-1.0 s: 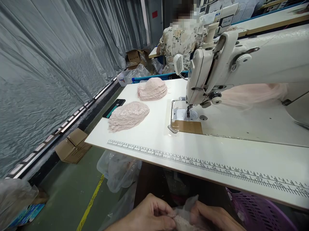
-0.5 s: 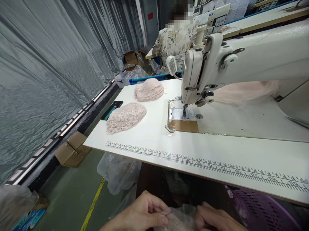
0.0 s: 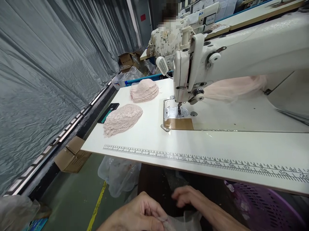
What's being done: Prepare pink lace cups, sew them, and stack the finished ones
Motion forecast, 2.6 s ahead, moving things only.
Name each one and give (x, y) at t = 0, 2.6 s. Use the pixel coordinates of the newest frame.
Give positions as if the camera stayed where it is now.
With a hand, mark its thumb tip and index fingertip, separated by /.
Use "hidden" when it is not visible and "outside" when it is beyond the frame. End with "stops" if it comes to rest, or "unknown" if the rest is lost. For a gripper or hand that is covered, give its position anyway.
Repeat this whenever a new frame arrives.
pink lace cup with sheer mesh lining: (181, 225) outside
left hand: outside/(170, 230) outside

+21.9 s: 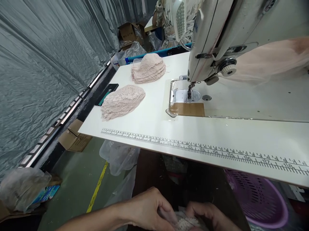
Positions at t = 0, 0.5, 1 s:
left hand: outside/(179, 228) outside/(171, 227) (184, 226)/(174, 230)

